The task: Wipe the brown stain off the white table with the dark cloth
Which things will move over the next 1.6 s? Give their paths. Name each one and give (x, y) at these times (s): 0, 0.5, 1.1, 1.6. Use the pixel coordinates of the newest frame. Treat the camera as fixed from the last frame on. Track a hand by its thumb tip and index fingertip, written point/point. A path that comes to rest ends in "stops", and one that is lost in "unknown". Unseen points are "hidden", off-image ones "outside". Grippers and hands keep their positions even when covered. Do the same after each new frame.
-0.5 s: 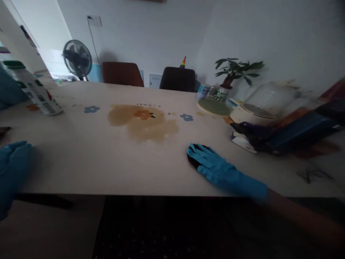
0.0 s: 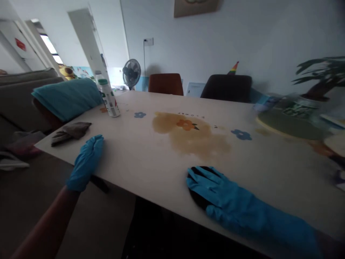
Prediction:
black cleaning cloth: (203, 186) (135, 149) (121, 124) (100, 145)
left hand: (100, 143)/(101, 139) (88, 141)/(94, 137) (73, 144)/(78, 135) (81, 141)/(88, 135)
right hand: (201, 207)/(183, 180) (126, 162)/(119, 148) (111, 129)/(112, 122) (88, 161)/(73, 158)

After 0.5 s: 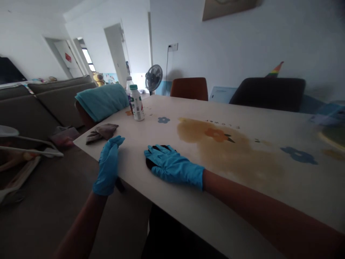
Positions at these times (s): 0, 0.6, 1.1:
black cleaning cloth: (158, 157) (144, 129) (125, 149)
left hand: (116, 144)/(121, 140) (104, 146)/(107, 137) (109, 143)/(116, 137)
right hand: (149, 169)/(143, 153) (135, 133)/(135, 126) (113, 163)/(101, 158)

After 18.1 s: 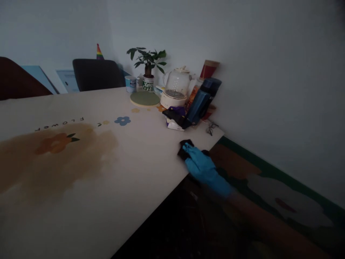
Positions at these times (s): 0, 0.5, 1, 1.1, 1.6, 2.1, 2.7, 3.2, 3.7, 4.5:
black cleaning cloth: (188, 152) (77, 240) (145, 187) (149, 183) outside outside outside outside outside outside
right hand: (187, 159)/(180, 148) outside (155, 196)/(132, 197) (159, 192)/(137, 191) outside outside outside outside outside outside

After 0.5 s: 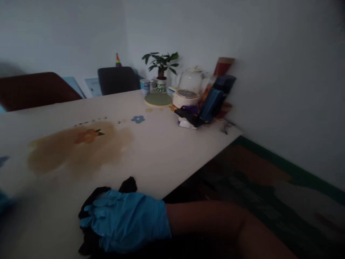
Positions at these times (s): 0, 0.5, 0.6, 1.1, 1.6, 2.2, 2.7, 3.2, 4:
black cleaning cloth: (102, 212) (156, 178) (161, 175) (64, 233) outside (21, 249) (23, 202) (4, 221) outside
right hand: (94, 240)/(87, 225) (166, 188)/(146, 185) (169, 184)/(150, 180) outside outside outside outside outside outside

